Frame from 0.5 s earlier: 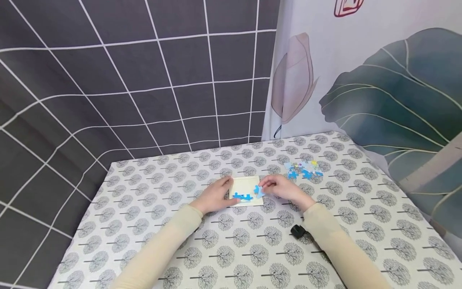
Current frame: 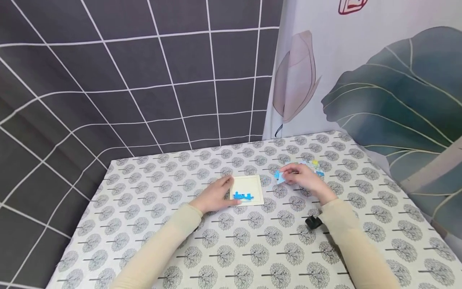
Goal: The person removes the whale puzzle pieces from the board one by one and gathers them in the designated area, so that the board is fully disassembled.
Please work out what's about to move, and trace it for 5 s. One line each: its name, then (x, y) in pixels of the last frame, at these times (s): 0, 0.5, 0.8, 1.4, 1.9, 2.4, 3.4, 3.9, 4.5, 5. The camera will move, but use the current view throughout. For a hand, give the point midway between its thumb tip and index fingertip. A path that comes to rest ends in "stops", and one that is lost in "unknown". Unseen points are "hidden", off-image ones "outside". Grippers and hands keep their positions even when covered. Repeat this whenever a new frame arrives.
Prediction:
blue corner puzzle piece: (279, 177) (309, 172) (318, 175) (325, 182) stops
right hand: (285, 174) (315, 169) (324, 171) (331, 179) (329, 182) (329, 182) (259, 193) (252, 200) stops

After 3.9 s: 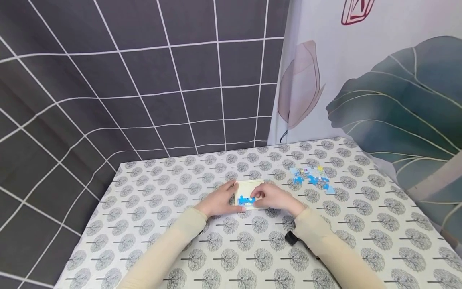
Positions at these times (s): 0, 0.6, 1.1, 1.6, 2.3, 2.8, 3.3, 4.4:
blue and white edge puzzle piece: (251, 201) (251, 202) (251, 202) (251, 201) (252, 200) (260, 191) (277, 180) (314, 181)
right hand: (255, 204) (256, 204) (256, 204) (255, 204) (256, 201) (266, 188) (282, 178) (320, 179)

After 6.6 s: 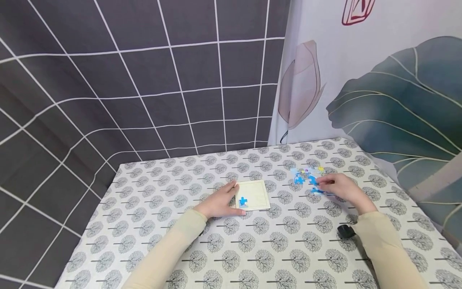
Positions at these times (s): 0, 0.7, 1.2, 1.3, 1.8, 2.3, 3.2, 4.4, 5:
blue cross-shaped corner puzzle piece: (243, 201) (243, 201) (243, 201) (243, 201) (243, 201) (243, 203) (243, 202) (252, 194) (282, 183)
right hand: (320, 185) (290, 184) (267, 189) (264, 191) (251, 199) (249, 204) (248, 204) (258, 194) (287, 182)

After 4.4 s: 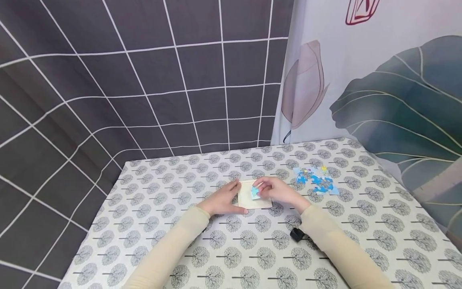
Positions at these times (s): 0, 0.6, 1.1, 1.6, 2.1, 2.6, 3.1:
blue cross-shaped corner puzzle piece: (255, 193) (285, 182) (301, 181) (302, 186) (304, 189) stops
right hand: (260, 192) (289, 181) (307, 180) (306, 184) (308, 188) stops

